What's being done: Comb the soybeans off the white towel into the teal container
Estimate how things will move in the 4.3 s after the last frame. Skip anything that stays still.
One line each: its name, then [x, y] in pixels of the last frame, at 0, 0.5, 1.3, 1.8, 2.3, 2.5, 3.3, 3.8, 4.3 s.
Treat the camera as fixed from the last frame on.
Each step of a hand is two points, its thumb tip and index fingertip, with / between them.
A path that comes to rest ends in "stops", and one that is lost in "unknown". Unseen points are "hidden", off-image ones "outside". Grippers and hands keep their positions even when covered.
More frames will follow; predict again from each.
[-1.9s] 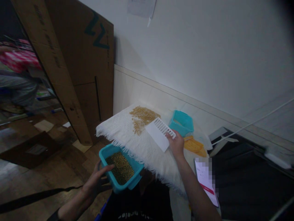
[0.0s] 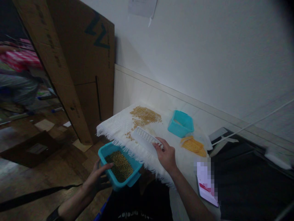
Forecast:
teal container with soybeans: [120, 166] [120, 166] [120, 165] [119, 165] [118, 163] [117, 164] [116, 162] stops
white plastic comb: [146, 140] [146, 142] [147, 148] [143, 149] [143, 144] [143, 143] [137, 144] [143, 137] [142, 137]
right hand: [154, 143]/[153, 139] [155, 145]/[153, 142] [156, 151]/[154, 148] [150, 150]/[148, 146] [151, 146]/[149, 143] [150, 146]/[149, 143] [145, 145]/[142, 142] [150, 138]/[149, 136] [149, 140]/[148, 137]

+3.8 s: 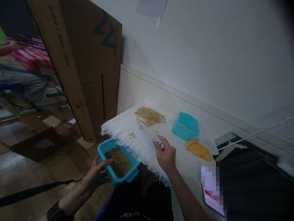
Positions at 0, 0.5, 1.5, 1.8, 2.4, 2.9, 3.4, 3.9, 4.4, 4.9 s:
white plastic comb: [148, 138] [148, 138] [143, 135] [141, 134] [141, 135] [139, 132] [134, 136] [131, 137] [134, 140] [145, 134]
right hand: [155, 140]/[154, 137] [155, 141]/[154, 138] [151, 139]/[150, 136] [147, 137]/[147, 134] [147, 136]/[147, 133] [145, 136]/[143, 132] [142, 137]/[139, 134] [139, 138]/[136, 135] [144, 141]/[142, 138] [151, 136]/[150, 133]

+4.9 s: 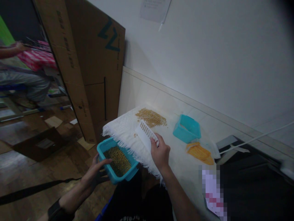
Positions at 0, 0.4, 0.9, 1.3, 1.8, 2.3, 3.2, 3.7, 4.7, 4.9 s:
white plastic comb: [147, 136] [143, 135] [137, 136] [135, 142] [149, 131] [145, 131] [141, 134] [140, 136] [135, 136] [137, 136]
right hand: [153, 138]/[152, 135] [149, 136]/[148, 133] [143, 140]/[141, 136] [144, 144]/[142, 141] [155, 133]/[155, 129] [151, 133]/[151, 129] [147, 136]/[146, 133] [147, 139]/[146, 136] [142, 140]/[140, 137] [145, 139]/[143, 136]

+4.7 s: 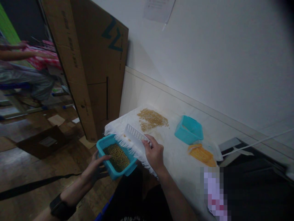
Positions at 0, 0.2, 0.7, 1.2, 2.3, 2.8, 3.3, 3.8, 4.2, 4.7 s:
teal container with soybeans: [117, 157] [117, 157] [116, 157] [117, 157] [119, 159] [119, 159] [120, 162] [123, 166] stops
white plastic comb: [137, 136] [139, 136] [153, 137] [152, 140] [161, 128] [156, 131] [154, 134] [153, 135] [150, 136] [150, 137]
left hand: [113, 154]/[105, 148] [113, 154]/[105, 149] [113, 155]/[105, 149] [113, 156]/[105, 149] [115, 157]/[107, 150] [115, 157]/[107, 151] [116, 160]/[108, 153] [119, 162]/[110, 156] stops
right hand: [144, 140]/[142, 137] [147, 139]/[145, 136] [159, 139]/[161, 137] [159, 139]/[160, 137] [167, 128]/[168, 126] [163, 133]/[163, 130] [161, 136]/[160, 133] [161, 137]/[159, 134] [158, 138]/[156, 135] [159, 139]/[157, 136]

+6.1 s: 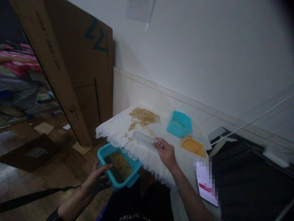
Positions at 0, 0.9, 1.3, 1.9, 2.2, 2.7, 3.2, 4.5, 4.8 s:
teal container with soybeans: [119, 166] [119, 166] [118, 165] [118, 165] [118, 165] [116, 163] [116, 163] [114, 162] [114, 161]
white plastic comb: [146, 142] [145, 141] [140, 139] [135, 144] [134, 145] [138, 137] [138, 135] [136, 137] [134, 133]
left hand: [114, 163]/[106, 158] [113, 162]/[106, 156] [112, 161]/[104, 156] [112, 162]/[104, 157] [112, 162]/[104, 157] [110, 160]/[103, 155] [110, 160]/[102, 155] stops
right hand: [154, 142]/[152, 140] [152, 142]/[151, 139] [148, 140]/[147, 137] [145, 144]/[142, 142] [145, 145]/[143, 143] [145, 139]/[144, 136] [145, 135]/[144, 133] [145, 139]/[143, 136] [142, 134]/[141, 131]

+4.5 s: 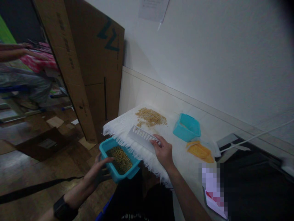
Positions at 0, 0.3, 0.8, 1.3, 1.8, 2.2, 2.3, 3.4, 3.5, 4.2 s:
white plastic comb: [143, 138] [142, 133] [139, 134] [138, 135] [140, 134] [151, 140] [155, 140] [148, 133] [147, 133] [146, 133]
right hand: [152, 140]/[150, 137] [149, 134]/[148, 131] [147, 136]/[145, 133] [145, 136]/[144, 133] [146, 137]/[145, 133] [158, 140]/[160, 138] [162, 140]/[163, 138] [154, 134]/[155, 132] [154, 134]/[154, 131] [152, 136]/[152, 133]

